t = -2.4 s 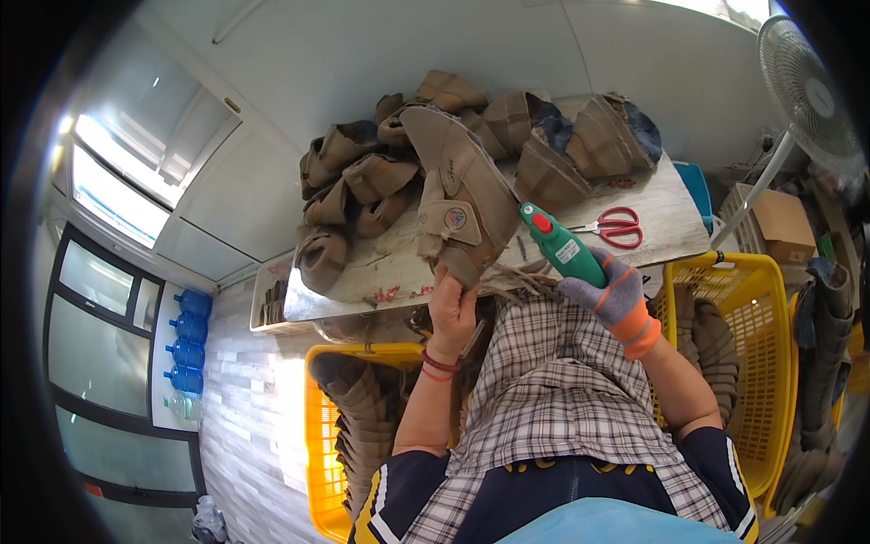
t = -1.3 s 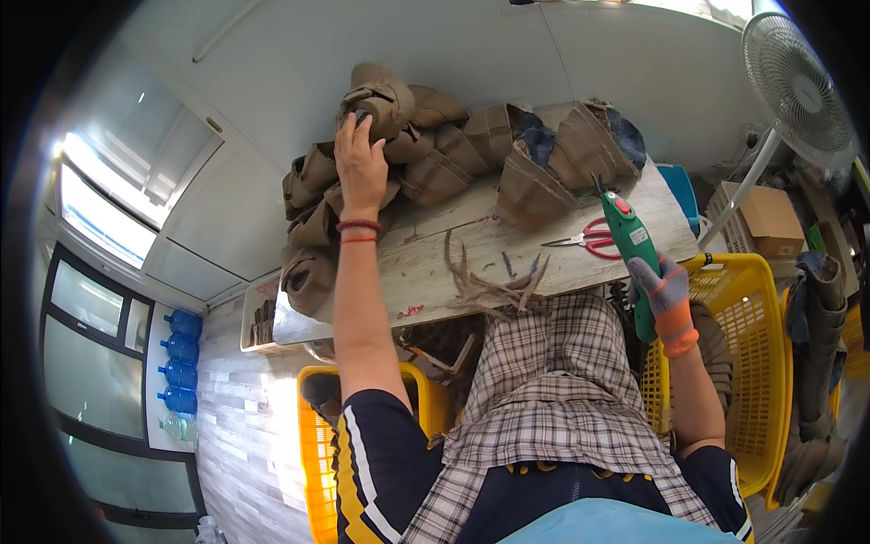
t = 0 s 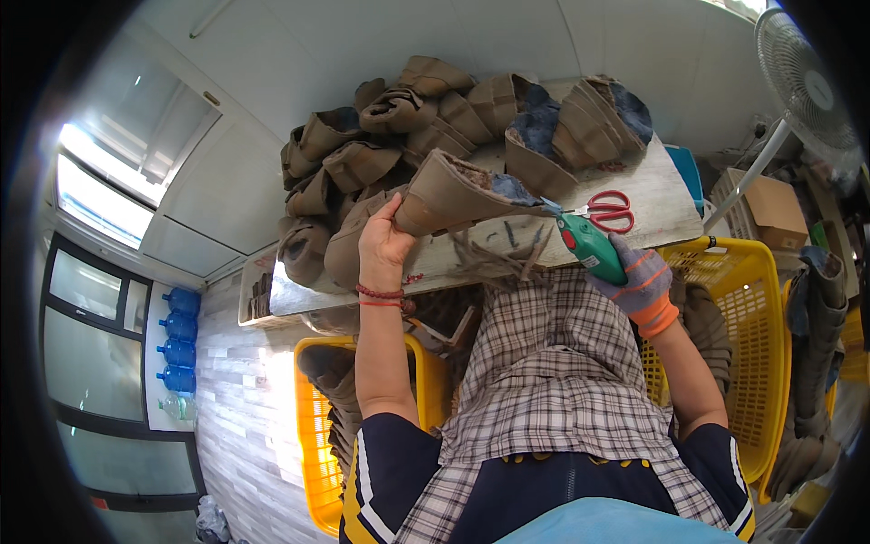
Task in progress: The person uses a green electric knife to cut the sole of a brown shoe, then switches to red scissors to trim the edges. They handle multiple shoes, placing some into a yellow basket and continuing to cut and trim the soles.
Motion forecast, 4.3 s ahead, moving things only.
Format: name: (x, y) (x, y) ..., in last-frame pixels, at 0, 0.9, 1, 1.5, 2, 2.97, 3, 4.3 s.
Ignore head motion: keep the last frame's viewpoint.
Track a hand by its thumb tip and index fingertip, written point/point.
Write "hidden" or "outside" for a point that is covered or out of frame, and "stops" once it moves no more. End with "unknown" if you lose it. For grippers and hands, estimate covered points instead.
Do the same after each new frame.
green electric cutter: (590, 246) (565, 246) (561, 244) (568, 226) (583, 217) (657, 226) (655, 226) (585, 260)
brown shoe upper: (459, 194) (470, 192) (472, 193) (474, 178) (496, 193) (391, 75) stops
brown shoe upper: (540, 163) (540, 163) (540, 163) (540, 163) (540, 165) (540, 166) (544, 167) (480, 211)
left hand: (396, 194)/(410, 187) (431, 220)/(433, 192) (438, 230)/(435, 196) (484, 254)/(487, 230) (490, 286)/(506, 268) (510, 186)/(511, 188) (519, 187)/(521, 189) (408, 217)/(427, 204)
right hand: (594, 278)/(614, 234) (563, 287)/(580, 237) (559, 288)/(577, 237) (567, 265)/(581, 227) (583, 244)/(587, 232) (651, 250)/(652, 242) (652, 253)/(654, 244) (592, 290)/(608, 246)

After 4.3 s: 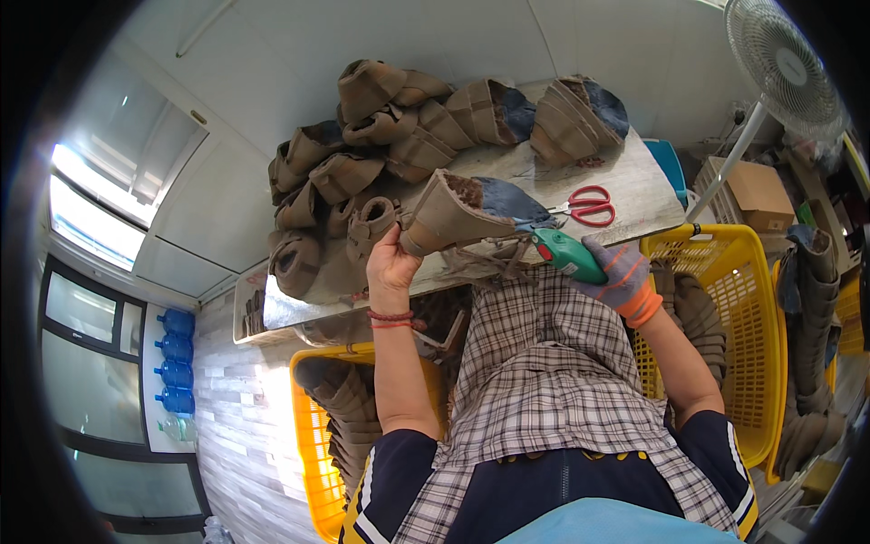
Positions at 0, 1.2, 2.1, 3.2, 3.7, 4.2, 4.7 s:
green electric cutter: (567, 254) (570, 232) (645, 221) (664, 241) (629, 235) (572, 257) (570, 259)
brown shoe upper: (462, 214) (479, 191) (312, 66) (307, 144) stops
brown shoe upper: (565, 131) (565, 131) (565, 131) (570, 122) (463, 173) (445, 220) (469, 223)
left hand: (393, 224)/(411, 211) (506, 276)/(504, 265) (324, 98)/(311, 94) (556, 145)/(549, 145) (407, 170)/(418, 163) (383, 218)/(401, 211) (411, 219)/(429, 211)
right hand: (577, 283)/(588, 239) (569, 266)/(578, 243) (643, 246)/(644, 241) (657, 263)/(662, 259) (622, 263)/(639, 236) (580, 285)/(595, 239) (580, 291)/(595, 241)

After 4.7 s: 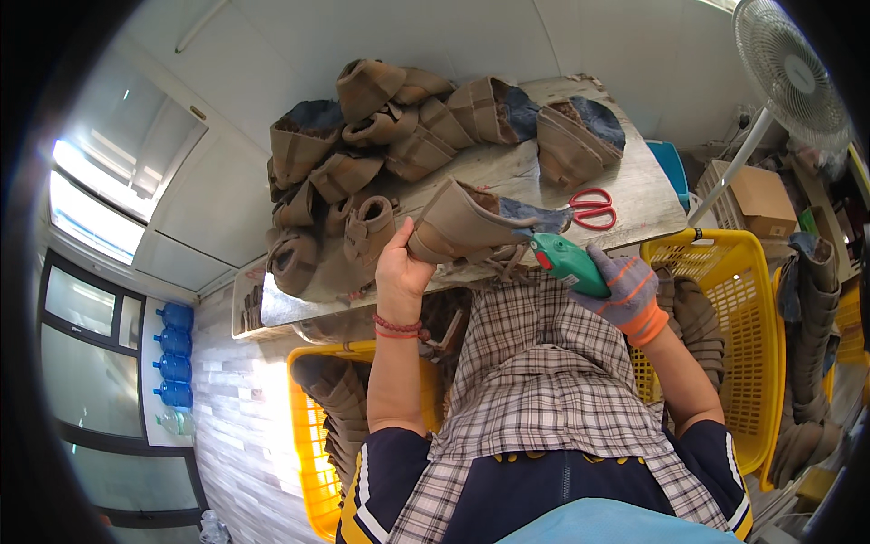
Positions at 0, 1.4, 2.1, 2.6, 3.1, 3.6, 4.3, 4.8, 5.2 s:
green electric cutter: (567, 262) (560, 233) (620, 211) (652, 228) (655, 240) (591, 235) (581, 261) (569, 260) (565, 248)
brown shoe upper: (466, 223) (475, 196) (376, 114) (302, 103) stops
brown shoe upper: (572, 148) (572, 148) (572, 148) (572, 148) (542, 140) (423, 189) (462, 209) (474, 206) (468, 176)
left hand: (407, 218)/(426, 210) (483, 281)/(488, 269) (383, 196)/(381, 177) (451, 144)/(451, 147) (522, 147)/(514, 144) (352, 191)/(364, 184) (391, 212)/(404, 203) (410, 210)/(424, 199) (426, 225)/(423, 194)
right hand: (576, 295)/(593, 245) (560, 267)/(570, 237) (616, 239)/(620, 225) (648, 250)/(651, 247) (650, 265)/(654, 259) (589, 269)/(608, 225) (583, 287)/(604, 244) (572, 289)/(591, 243) (564, 286)/(581, 240)

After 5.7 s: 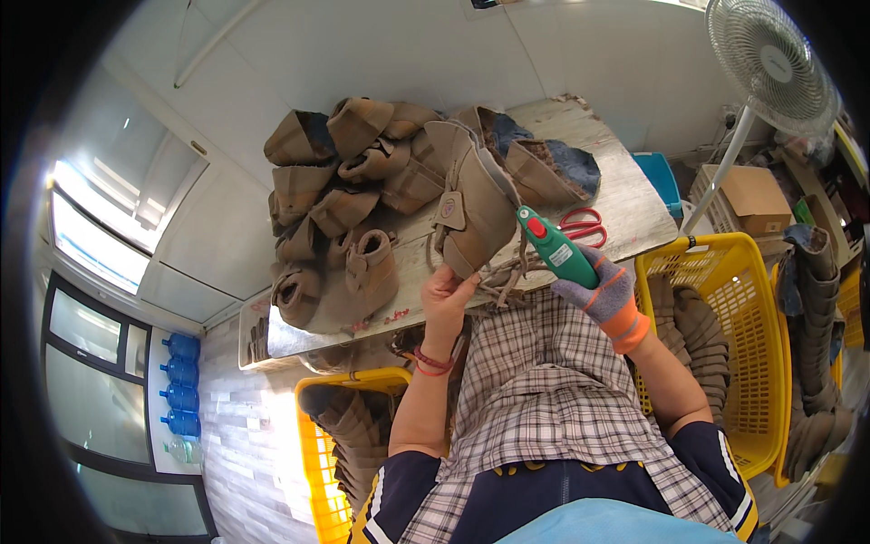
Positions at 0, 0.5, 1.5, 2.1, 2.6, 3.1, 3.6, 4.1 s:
green electric cutter: (556, 250) (568, 239) (637, 230) (655, 247) (630, 254) (577, 254) (568, 282) (564, 281)
brown shoe upper: (473, 201) (480, 210) (324, 109) stops
brown shoe upper: (551, 173) (551, 173) (551, 173) (521, 144) (480, 212) (424, 222) (444, 245) (455, 244)
left hand: (474, 278)/(470, 249) (489, 300)/(498, 284) (359, 140)/(359, 138) (515, 182)/(510, 172) (478, 231)/(464, 252) (370, 209)/(390, 203) (390, 238)/(405, 231) (408, 238)/(425, 231)
right hand: (554, 288)/(569, 247) (568, 271)/(574, 252) (637, 256)/(639, 255) (652, 274)/(654, 267) (626, 279)/(632, 268) (577, 289)/(591, 244) (581, 306)/(593, 264) (573, 309)/(587, 264)

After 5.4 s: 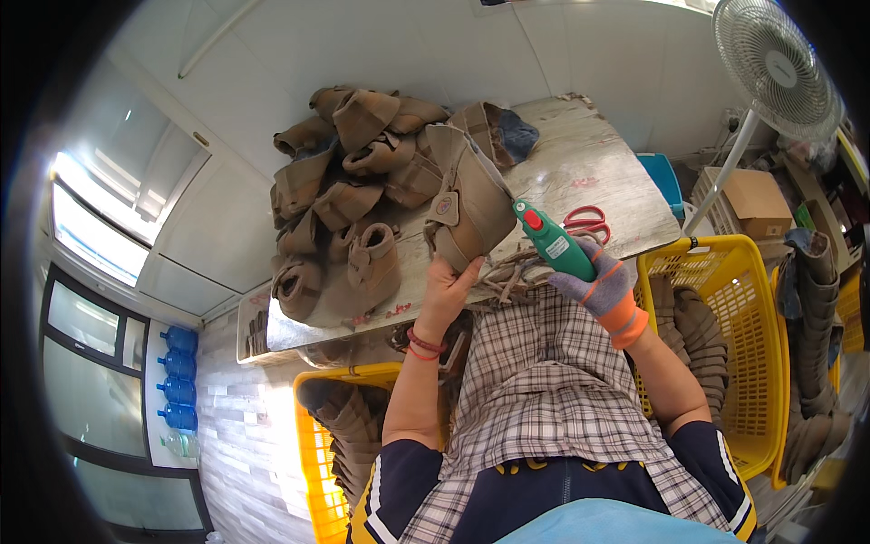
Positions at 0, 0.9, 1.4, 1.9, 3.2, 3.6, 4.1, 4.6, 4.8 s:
green electric cutter: (553, 242) (593, 208) (620, 189) (613, 204) stops
red-handled scissors: (585, 226) (585, 226) (585, 226) (565, 240) (613, 308) (611, 325) (592, 334) (591, 323) (564, 326)
brown shoe upper: (469, 200) (498, 229) (476, 201) (507, 189) (504, 201) stops
brown shoe upper: (371, 265) (371, 265) (371, 265) (371, 265) (371, 265) (371, 265) (375, 275) (427, 330) (497, 353)
bunch of brown trimmed strips: (511, 275) (511, 275) (511, 275) (511, 275) (412, 292) (393, 336) hidden hidden hidden
left hand: (479, 262)/(480, 243) (493, 306)/(501, 289) (455, 247)/(458, 240) (498, 241)/(493, 221) (432, 274)/(431, 255) (421, 325)/(425, 313) (355, 250)/(343, 244) (378, 326)/(395, 311) (443, 345)/(464, 336)
right hand: (552, 279)/(563, 241) (591, 231)/(593, 222) (616, 206)/(633, 190) (587, 244)/(584, 228) (627, 325)/(638, 306) (621, 341)/(630, 316) (602, 343)/(609, 323) (593, 334)/(605, 311) (579, 344)/(585, 318)

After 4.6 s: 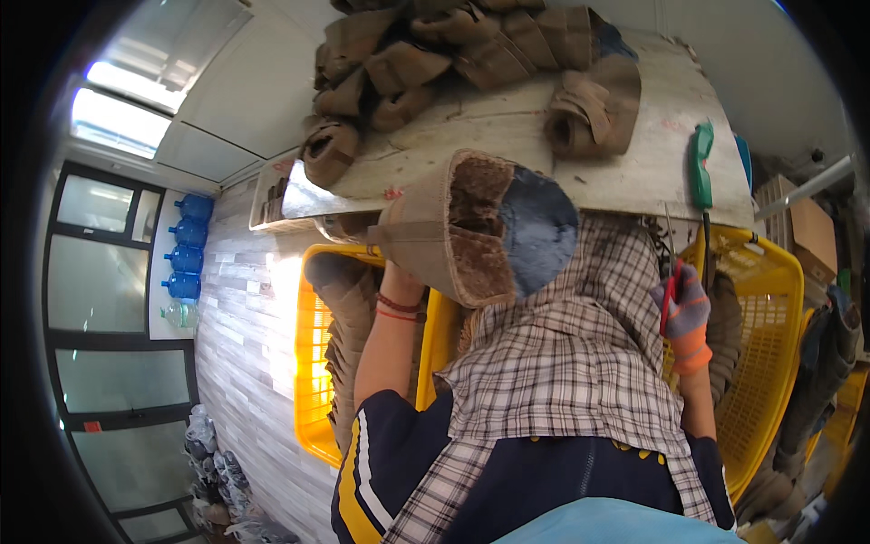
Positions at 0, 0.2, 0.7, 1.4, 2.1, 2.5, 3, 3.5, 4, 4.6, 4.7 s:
red-handled scissors: (670, 283) (641, 272) (603, 291) (677, 188) (684, 175) stops
brown shoe upper: (595, 109) (595, 109) (595, 109) (595, 109) (607, 120) (635, 195) (614, 248) (582, 291) (586, 277) (576, 274) (571, 272)
brown shoe upper: (476, 227) (541, 276) (516, 300) (545, 299) (541, 269) (494, 218) (537, 261) (510, 281) (505, 266) (503, 249) (498, 247)
left hand: (414, 210)/(439, 196) (482, 247)/(509, 242) (469, 288)/(473, 278) (489, 269)/(498, 264) (481, 282)/(495, 262) (449, 272)/(452, 238) (511, 262)/(528, 245) (491, 266)/(514, 274) (484, 242)/(511, 243) (485, 225)/(518, 235) (482, 225)/(515, 234)
right hand: (652, 289)/(670, 269) (633, 293)/(649, 268) (601, 316)/(612, 296) (675, 195)/(697, 199) (626, 156)/(631, 154) (664, 134)/(661, 142) (596, 241)/(585, 227) (606, 250)/(584, 246) (611, 260)/(599, 242) (552, 239)/(550, 225) (551, 244)/(548, 234)

